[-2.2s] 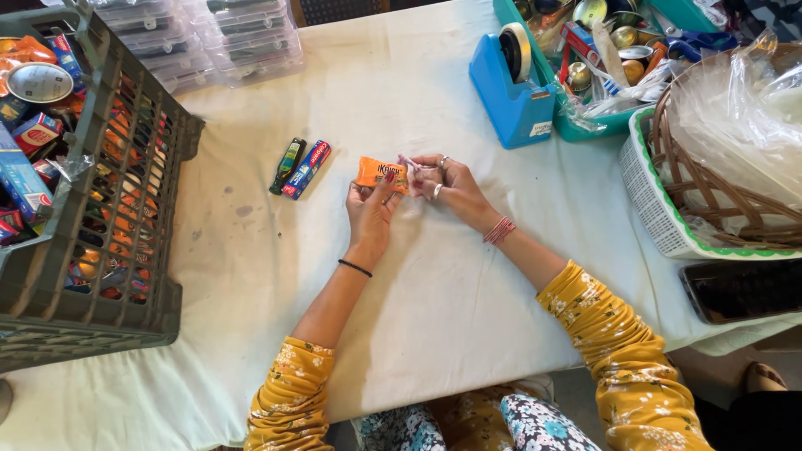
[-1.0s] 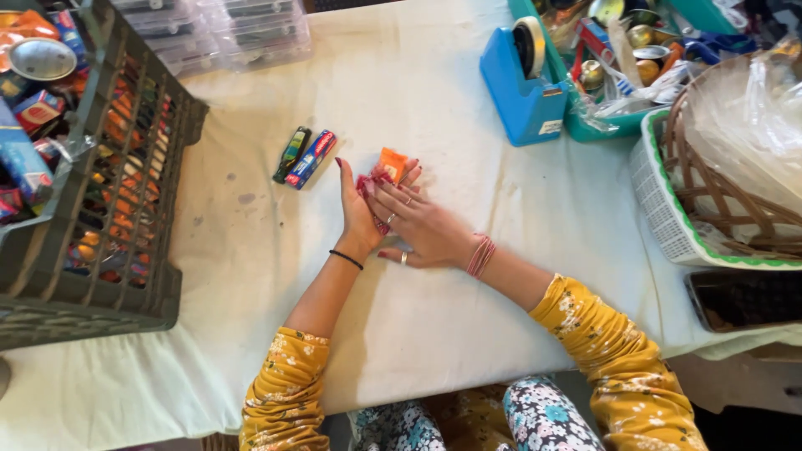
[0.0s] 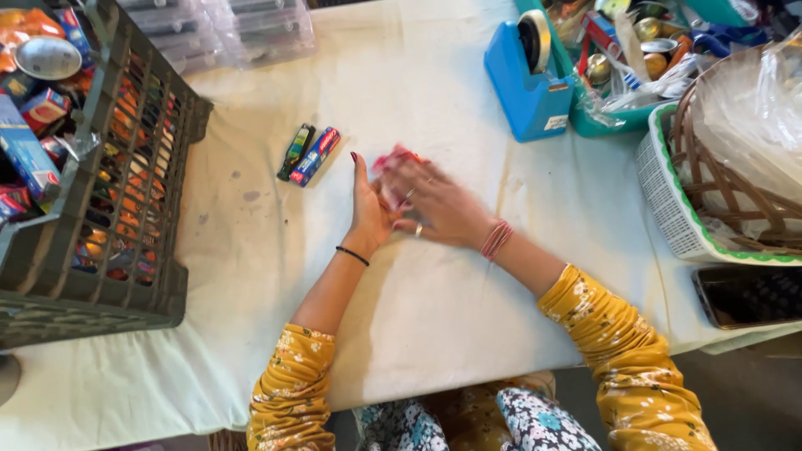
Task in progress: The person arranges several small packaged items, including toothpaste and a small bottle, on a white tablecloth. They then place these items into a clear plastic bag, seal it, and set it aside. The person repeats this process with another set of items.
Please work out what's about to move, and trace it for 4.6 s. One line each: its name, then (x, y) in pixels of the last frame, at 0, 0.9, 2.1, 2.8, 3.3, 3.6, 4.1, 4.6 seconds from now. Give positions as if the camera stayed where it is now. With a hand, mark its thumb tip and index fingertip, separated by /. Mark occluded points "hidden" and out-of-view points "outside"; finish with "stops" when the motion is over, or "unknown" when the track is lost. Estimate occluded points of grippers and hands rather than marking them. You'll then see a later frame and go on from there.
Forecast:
orange soap packet: (404, 173) (398, 188) (358, 205) (364, 191) stops
red patterned cloth: (392, 172) (400, 171) (439, 159) stops
small clear plastic bag: hidden hidden hidden hidden (767, 64) (771, 47) (661, 30) (407, 160)
left hand: (352, 156)/(403, 164) (368, 153)/(409, 156) (368, 197)/(332, 175) (672, 122)/(666, 97) (744, 85)/(720, 89) (721, 84)/(720, 81) (625, 2)/(604, 10) (366, 136)/(350, 133)
right hand: (394, 228)/(384, 171) (428, 206)/(397, 188) (477, 147)/(482, 117) (796, 52)/(787, 43) (791, 44)/(801, 41) (781, 63)/(781, 60) (748, 113)/(787, 79) (650, 82)/(677, 54)

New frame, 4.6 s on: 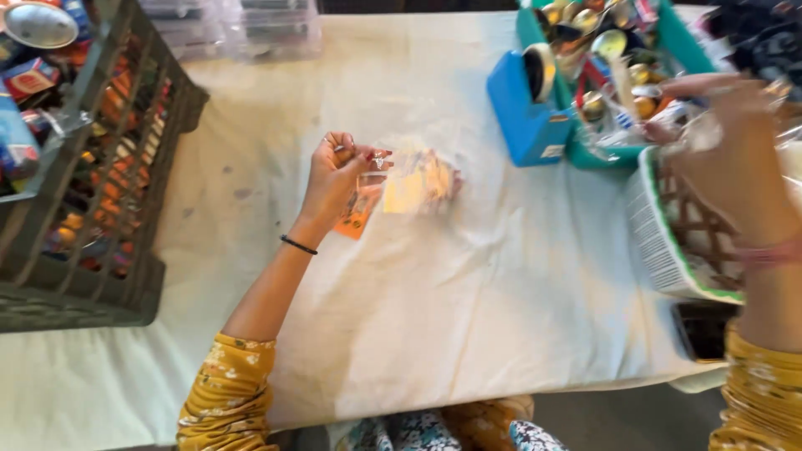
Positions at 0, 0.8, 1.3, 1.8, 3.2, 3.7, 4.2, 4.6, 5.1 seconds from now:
orange soap packet: (358, 213) (358, 213) (358, 213) (358, 213) (358, 213) (358, 213) (358, 213) (352, 214) (362, 196)
red patterned cloth: (437, 179) (437, 179) (437, 179) (441, 162) (436, 155) (453, 138) (472, 139) stops
small clear plastic bag: (411, 182) (390, 219) (396, 203) (401, 214) (406, 168) (406, 168) (418, 210) (421, 214) (406, 217)
left hand: (367, 151)/(351, 147) (350, 175)/(348, 166) (359, 196)/(350, 187) (374, 235)/(349, 214) (444, 253)/(431, 194) (384, 176)/(374, 162) (352, 192)/(330, 161) (362, 217)/(327, 175) (375, 193)/(351, 166)
right hand: (649, 128)/(676, 105) (408, 178)/(403, 176) (427, 153)/(415, 150) (438, 201)/(437, 168) (445, 200)/(438, 158) (464, 161)/(461, 131) (441, 226)/(422, 203) (443, 211)/(430, 199) (423, 217)/(418, 186)

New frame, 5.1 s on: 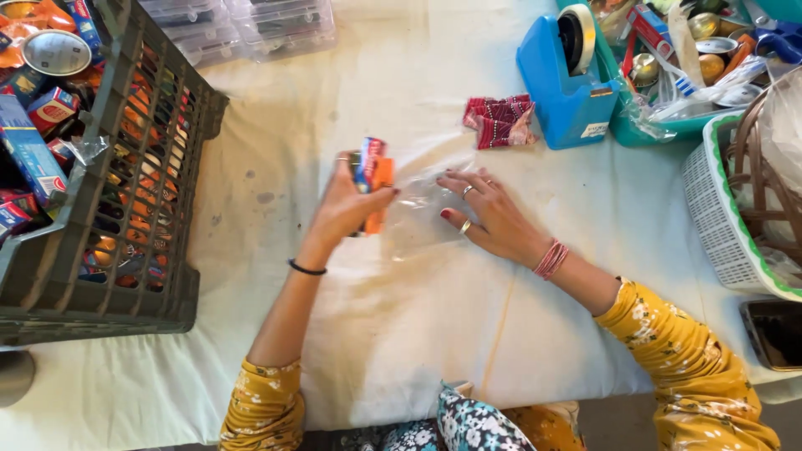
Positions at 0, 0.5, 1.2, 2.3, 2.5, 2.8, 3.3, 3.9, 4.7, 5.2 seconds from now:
orange soap packet: (380, 197) (478, 184) (505, 191) stops
small Colgate toothpaste box: (370, 167) (464, 187) (475, 140) stops
small dark green bottle: (353, 169) (439, 212) (431, 218) (454, 208) (459, 203) (467, 195) (454, 210) (456, 208) (428, 191) (400, 135)
small clear plastic bag: (429, 215) (337, 209) (338, 183) (386, 193) (391, 195) (374, 213) (386, 227) (415, 279) (436, 248) (427, 173)
left hand: (395, 190)/(368, 163) (445, 179)/(453, 171) (373, 193)/(361, 174) (412, 211)/(409, 201) (412, 217)/(414, 197) (425, 217)/(398, 210) (417, 203)/(410, 214) (463, 241)/(461, 234) (437, 193)/(438, 196) (406, 143)/(408, 128)
right hand: (447, 214)/(440, 181) (473, 210)/(461, 183) (431, 273)/(419, 237) (504, 167)/(487, 169) (509, 166)/(492, 169) (518, 161)/(498, 166) (493, 178)/(486, 176) (467, 210)/(461, 192) (460, 176)/(464, 161) (426, 119)/(418, 110)

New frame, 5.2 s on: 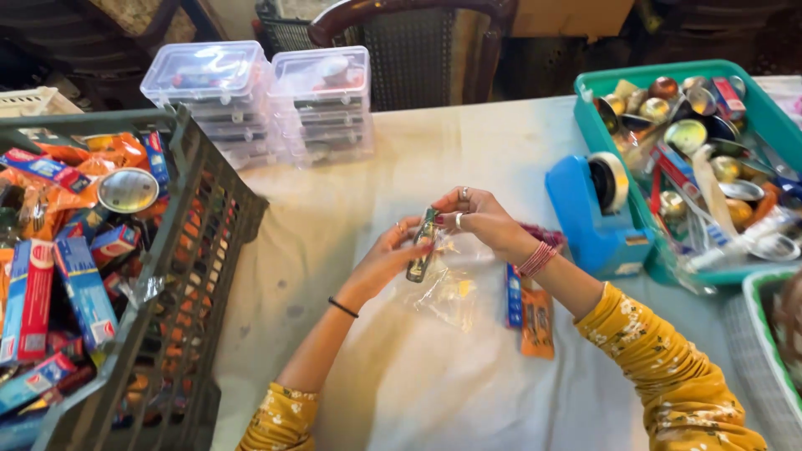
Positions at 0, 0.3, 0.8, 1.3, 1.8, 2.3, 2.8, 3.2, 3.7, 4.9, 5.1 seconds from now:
small dark green bottle: (422, 246) (411, 228) (402, 247) (401, 246) (401, 245) (398, 247) (396, 244) (397, 243) (396, 240) stops
small clear plastic bag: (445, 276) (428, 258) (424, 265) (422, 262) (422, 263) (420, 263) (419, 259) stops
left hand: (426, 241)/(428, 224) (416, 256)/(414, 247) (410, 253)/(415, 246) (404, 246)/(415, 240) (404, 245)/(414, 241) (401, 245)/(410, 241) (400, 243)/(408, 237) (399, 242)/(408, 235) stops
right hand: (446, 219)/(438, 208) (440, 201)/(434, 199) (428, 219)/(427, 221) (426, 216)/(423, 220) (424, 217)/(420, 221) (423, 218)/(419, 222) (423, 216)/(417, 220) (421, 214)/(417, 219) stops

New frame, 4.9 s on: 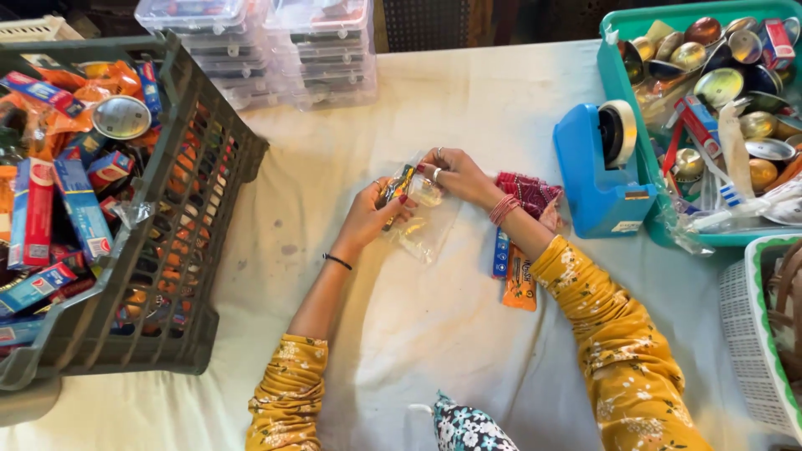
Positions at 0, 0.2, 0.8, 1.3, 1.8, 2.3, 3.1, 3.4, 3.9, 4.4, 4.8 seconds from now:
small Colgate toothpaste box: (501, 251) (501, 251) (501, 251) (501, 251) (501, 251) (501, 251) (501, 251) (501, 251) (501, 251) (494, 239) (474, 123)
small dark green bottle: (396, 194) (394, 194) (395, 193) (396, 194) (397, 194) (398, 199) (402, 209) (410, 198) (406, 176) (389, 169) (391, 179)
small clear plastic bag: (420, 215) (419, 215) (420, 211) (422, 214) (422, 214) (423, 218) (431, 220) (434, 218) (433, 196) (421, 170) (416, 171)
left hand: (400, 195)/(404, 186) (402, 197)/(406, 189) (402, 196)/(406, 186) (404, 197)/(408, 186) (405, 195)/(408, 188) (402, 197)/(408, 187) (415, 218)/(417, 200) (413, 222)/(413, 182) (408, 201)/(387, 158) (402, 196)/(399, 174) (402, 191)/(397, 174)
right hand: (421, 167)/(421, 173) (423, 167)/(421, 173) (422, 165)/(421, 171) (424, 167)/(422, 172) (425, 167)/(424, 171) (426, 169)/(423, 174) (434, 176)/(421, 174) (433, 174)/(425, 167) (453, 164)/(433, 149) (480, 232)/(495, 199) (479, 117)/(495, 83)

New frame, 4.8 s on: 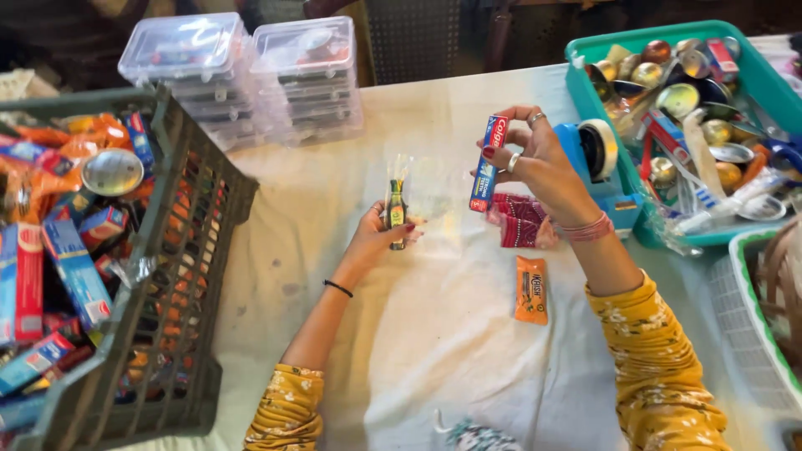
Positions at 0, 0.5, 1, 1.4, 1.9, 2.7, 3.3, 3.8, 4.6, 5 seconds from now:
small Colgate toothpaste box: (489, 163) (537, 87) (433, 130) (448, 144) (438, 162) (431, 183) (452, 157) (451, 169) (431, 202) (424, 210)
small dark green bottle: (396, 214) (398, 220) (384, 234) (386, 234) (392, 237) (389, 241) (392, 248) (396, 250) stops
small clear plastic bag: (420, 204) (427, 207) (408, 218) (408, 225) (427, 228) (422, 234) (425, 239) (431, 244) (431, 253) (430, 253)
left hand: (409, 225)/(401, 208) (412, 233)/(412, 210) (400, 234)/(399, 227) (398, 230)/(402, 220) (408, 241)/(408, 225) (401, 235)/(408, 225) (416, 252)/(410, 247) (418, 257)/(410, 246) (415, 242)/(417, 234) (418, 241)/(420, 234)
right hand: (490, 155)/(500, 123) (558, 83)/(563, 38) (457, 120)/(461, 89) (472, 137)/(484, 111) (454, 154)/(469, 129) (460, 170)/(456, 158) (451, 168)/(475, 120) (448, 173)/(473, 131) (440, 194)/(438, 156) (434, 205)/(438, 174)

